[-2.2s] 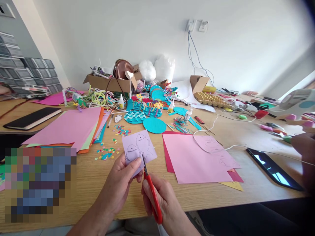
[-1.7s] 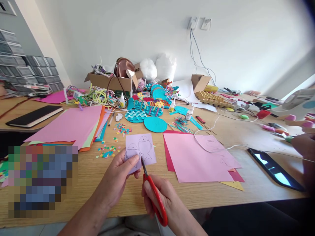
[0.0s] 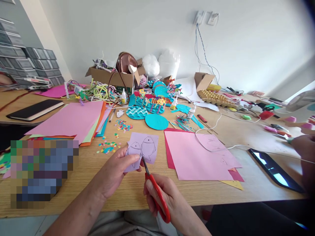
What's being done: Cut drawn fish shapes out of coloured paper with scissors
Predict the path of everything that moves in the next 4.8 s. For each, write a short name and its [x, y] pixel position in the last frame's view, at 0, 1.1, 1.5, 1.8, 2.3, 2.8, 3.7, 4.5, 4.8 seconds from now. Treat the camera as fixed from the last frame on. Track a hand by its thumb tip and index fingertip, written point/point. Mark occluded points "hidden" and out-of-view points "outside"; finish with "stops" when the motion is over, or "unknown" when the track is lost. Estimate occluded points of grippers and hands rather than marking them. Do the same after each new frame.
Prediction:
right hand: [145, 177]/[146, 197] [142, 178]/[151, 199] [143, 181]/[150, 198] [144, 180]/[151, 197] [143, 180]/[152, 199] stops

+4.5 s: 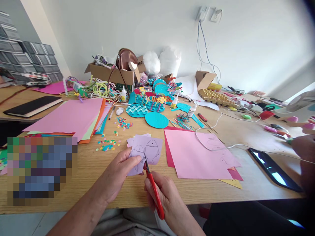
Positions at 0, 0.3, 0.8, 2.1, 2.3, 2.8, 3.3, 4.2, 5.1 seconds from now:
purple paper with fish drawing: [144, 153] [144, 153] [144, 153] [143, 156] [143, 156] [144, 157] [144, 158] stops

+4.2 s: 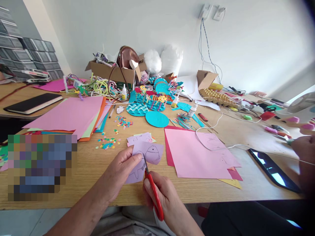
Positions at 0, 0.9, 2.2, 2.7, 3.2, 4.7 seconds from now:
red-handled scissors: [152, 187] [152, 187] [152, 188] [152, 188] [153, 189] [158, 192]
purple paper with fish drawing: [144, 157] [143, 159] [142, 162] [142, 163] [142, 163] [141, 167]
left hand: [145, 154]/[149, 153] [144, 156]/[150, 156] [144, 158]/[149, 162] [144, 157]/[149, 161] [145, 158]/[148, 163] [148, 162]/[151, 167]
right hand: [144, 176]/[149, 197] [144, 176]/[149, 198] [144, 178]/[150, 200] [143, 179]/[150, 198] [144, 179]/[151, 199] [149, 182]/[157, 203]

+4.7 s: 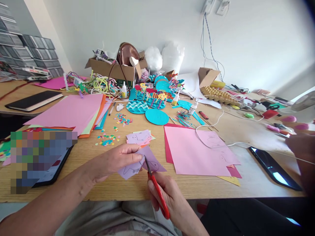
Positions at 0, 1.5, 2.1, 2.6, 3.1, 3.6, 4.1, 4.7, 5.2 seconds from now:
purple paper with fish drawing: [139, 163] [137, 152] [136, 151] stops
left hand: [146, 158]/[149, 163] [145, 151]/[146, 154] [144, 151]/[144, 154] [145, 152]/[146, 154] [143, 151]/[145, 155] [144, 154]/[147, 156] [143, 156]/[146, 156] [144, 157]/[147, 155] [144, 159]/[147, 159]
right hand: [147, 177]/[155, 198] [148, 170]/[151, 195] [147, 171]/[149, 195] [147, 171]/[152, 196] [147, 174]/[152, 197] [146, 175]/[152, 198] [145, 178]/[152, 199] stops

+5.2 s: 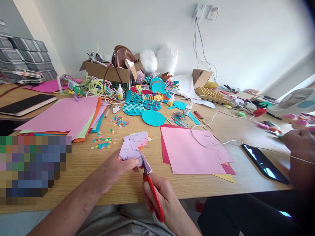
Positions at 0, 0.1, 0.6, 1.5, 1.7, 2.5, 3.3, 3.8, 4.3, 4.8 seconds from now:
red-handled scissors: [152, 188] [152, 188] [153, 188] [155, 189] [168, 191] [177, 150] [143, 131] [186, 154] [191, 168] [193, 167]
purple paper with fish drawing: [131, 151] [131, 151] [133, 152] [135, 156] [122, 151] [139, 135] [134, 139] [141, 137] stops
purple paper fish cutting: hidden hidden hidden hidden [143, 155] [156, 151] hidden hidden hidden hidden
left hand: [140, 161]/[143, 160] [140, 161]/[143, 160] [143, 162]/[146, 161] [144, 162]/[150, 160] [135, 153]/[139, 150] [141, 142]/[137, 146] [131, 139]/[132, 143] [154, 144]/[158, 140] [170, 151]/[168, 143] [173, 144]/[173, 141]
right hand: [144, 180]/[149, 202] [143, 180]/[148, 202] [144, 179]/[148, 201] [149, 179]/[151, 201] [155, 183]/[159, 192] [163, 151]/[168, 151] [141, 131]/[143, 129] [183, 157]/[185, 159] [188, 168]/[189, 172] [187, 168]/[185, 168]

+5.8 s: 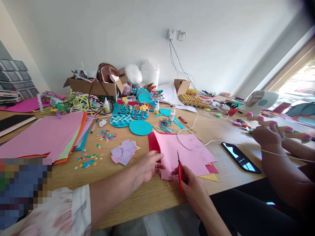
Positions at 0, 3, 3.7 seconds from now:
red-handled scissors: [180, 173] [157, 215] [191, 197]
pink sheet with fish drawings: [183, 155] [156, 174] [155, 167]
left hand: [164, 154]/[165, 155] [127, 162]/[129, 152] [156, 179]/[165, 173]
right hand: [174, 175]/[174, 174] [151, 211]/[145, 219] [177, 189]/[175, 182]

